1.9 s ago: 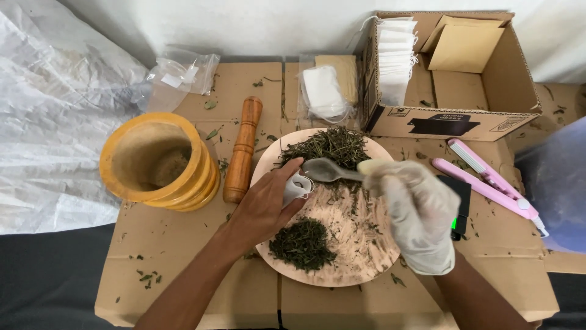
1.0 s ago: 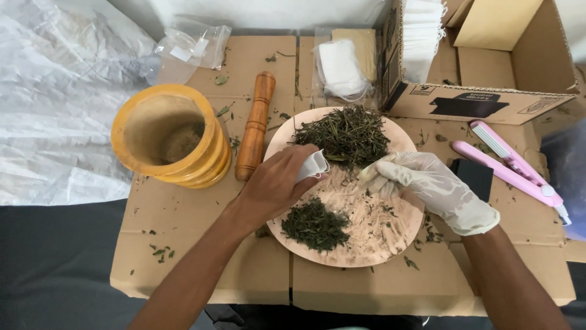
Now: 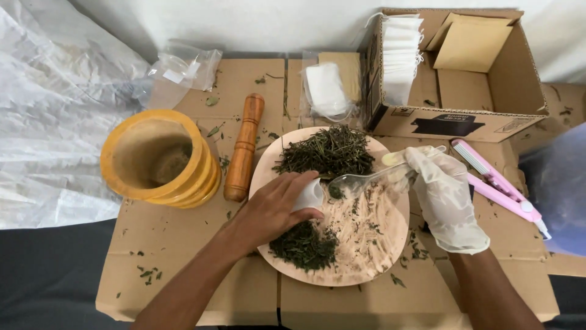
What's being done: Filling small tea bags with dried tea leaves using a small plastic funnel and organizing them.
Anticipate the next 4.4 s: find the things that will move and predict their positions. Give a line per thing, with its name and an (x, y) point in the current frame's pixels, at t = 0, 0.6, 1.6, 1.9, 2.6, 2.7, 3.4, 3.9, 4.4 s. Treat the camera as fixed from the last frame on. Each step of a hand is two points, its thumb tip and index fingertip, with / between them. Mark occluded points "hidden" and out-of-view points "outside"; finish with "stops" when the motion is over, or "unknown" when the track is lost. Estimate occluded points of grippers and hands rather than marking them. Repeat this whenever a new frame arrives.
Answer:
white tea bag: (309, 195) (312, 198) (298, 185) (299, 186) (296, 186) (297, 185) (297, 188) (298, 190) (303, 193)
clear plastic spoon: (371, 176) (344, 193) (362, 191) (327, 216) (350, 205) (347, 208) (340, 214) (358, 196) (338, 190)
left hand: (322, 217)/(317, 175) (322, 216)/(318, 178) (309, 198)/(308, 162) (309, 199)/(308, 165) (309, 202)/(303, 163) (309, 203)/(304, 167) (311, 208)/(306, 168) (311, 212)/(306, 170) (312, 211)/(310, 174)
right hand: (395, 147)/(393, 158) (363, 185)/(356, 183) (383, 169)/(370, 180) (346, 194)/(337, 197) (368, 181)/(368, 189) (367, 184)/(368, 200) (353, 182)/(346, 197) (381, 160)/(372, 165) (361, 188)/(343, 189)

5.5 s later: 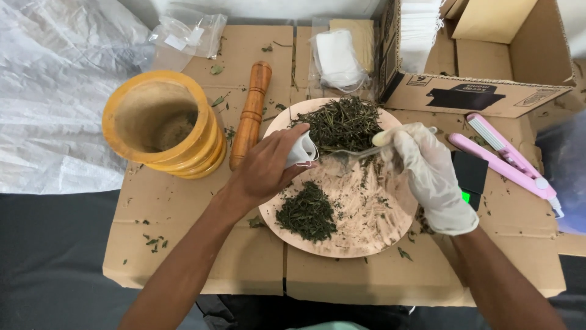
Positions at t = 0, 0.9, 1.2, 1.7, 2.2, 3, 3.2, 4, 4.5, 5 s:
white tea bag: (302, 150) (302, 152) (303, 152) (308, 159) (308, 159) (299, 145) (301, 150) (320, 149) (326, 160) (329, 160)
clear plastic spoon: (364, 153) (343, 177) (352, 173) (376, 144) (329, 164) (363, 193) (362, 198) (362, 198) (362, 198) hidden
left hand: (316, 168)/(310, 125) (315, 168)/(310, 129) (315, 167)/(310, 127) (317, 172)/(316, 136) (318, 174)/(315, 134) (306, 158)/(300, 121) (310, 161)/(303, 123) (312, 167)/(309, 137) (313, 161)/(316, 159) (317, 168)/(317, 168)
right hand: (394, 135)/(380, 142) (373, 143)/(362, 155) (381, 142)/(370, 151) (412, 117)/(395, 125) (352, 177)/(341, 162) (383, 223)/(378, 193) (422, 239)/(400, 198) (346, 151)/(344, 148) (339, 163)/(340, 151) (332, 174)/(339, 162)

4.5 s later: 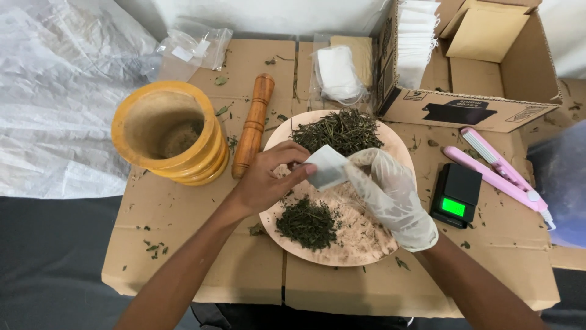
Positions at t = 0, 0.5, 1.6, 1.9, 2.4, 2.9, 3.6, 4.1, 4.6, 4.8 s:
right hand: (339, 171)/(341, 160) (332, 182)/(340, 170) (307, 191)/(308, 173) (316, 187)/(315, 173) (331, 186)/(332, 177) (337, 178)/(325, 171) (327, 174)/(332, 160) (337, 173)/(341, 160) (338, 162)/(341, 154) (346, 164)/(349, 160)

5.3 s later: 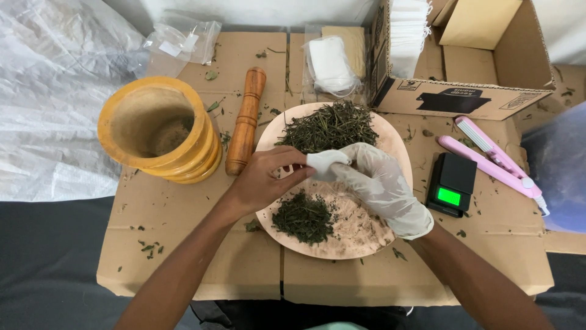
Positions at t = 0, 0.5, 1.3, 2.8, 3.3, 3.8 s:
white tea bag: (325, 164) (326, 167) (337, 161) (323, 170) (326, 168) (331, 171)
left hand: (311, 169)/(317, 165) (312, 171)/(316, 168) (312, 167)/(317, 160) (314, 179)/(314, 177) (313, 177)/(313, 176) (313, 175)/(317, 173)
right hand: (331, 167)/(337, 159) (321, 172)/(326, 162) (326, 185)/(329, 165) (329, 171)/(337, 158) (315, 173)/(323, 160) (332, 158)/(334, 149)

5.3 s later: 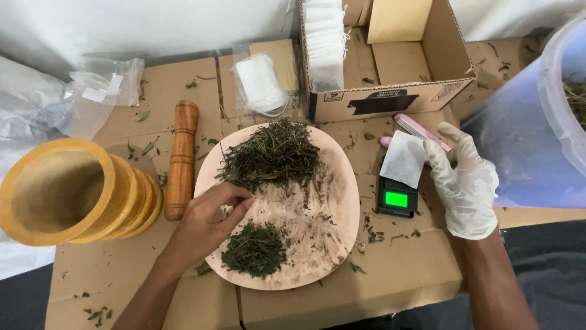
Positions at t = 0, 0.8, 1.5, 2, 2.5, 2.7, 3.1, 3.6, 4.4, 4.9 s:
white tea bag: (404, 159) (404, 159) (429, 134) (377, 117) (340, 58) (343, 36) (333, 53) (335, 70) stops
left hand: (248, 208)/(252, 201) (251, 209)/(252, 205) (249, 206)/(249, 199) (278, 191)/(277, 178) (330, 66)/(315, 68) (334, 42)/(321, 41) (341, 42)/(330, 35) (337, 63)/(328, 60) (336, 64)/(328, 62) (337, 60)/(331, 55)
right hand: (429, 145)/(444, 129) (424, 149)/(436, 125) (450, 128)/(458, 111) (400, 109)/(402, 109) (359, 54)/(367, 50) (355, 28)/(370, 30) (340, 57)/(343, 53) (345, 81)/(355, 71) (356, 78)/(361, 80) (357, 79)/(362, 82)

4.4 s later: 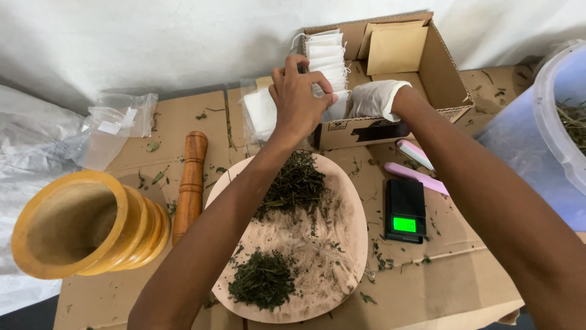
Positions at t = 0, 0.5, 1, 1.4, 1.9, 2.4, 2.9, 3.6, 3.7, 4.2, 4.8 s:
left hand: (339, 98)/(332, 97) (340, 94)/(335, 90) (335, 95)/(328, 87) (327, 92)/(327, 85) (297, 93)/(297, 89) (267, 145)/(267, 122) (258, 119)/(260, 119) (252, 120)/(256, 118) (252, 120)/(256, 118) (256, 136)/(261, 110) (270, 137)/(286, 108)
right hand: (359, 110)/(364, 112) (359, 111)/(365, 113) (358, 108)/(364, 113) (360, 108)/(364, 113) (362, 102)/(384, 99) (288, 148)/(289, 149) (263, 124)/(280, 122) (276, 125)/(285, 121) (276, 128)/(285, 124) (276, 131)/(279, 120) (279, 129)/(280, 130)

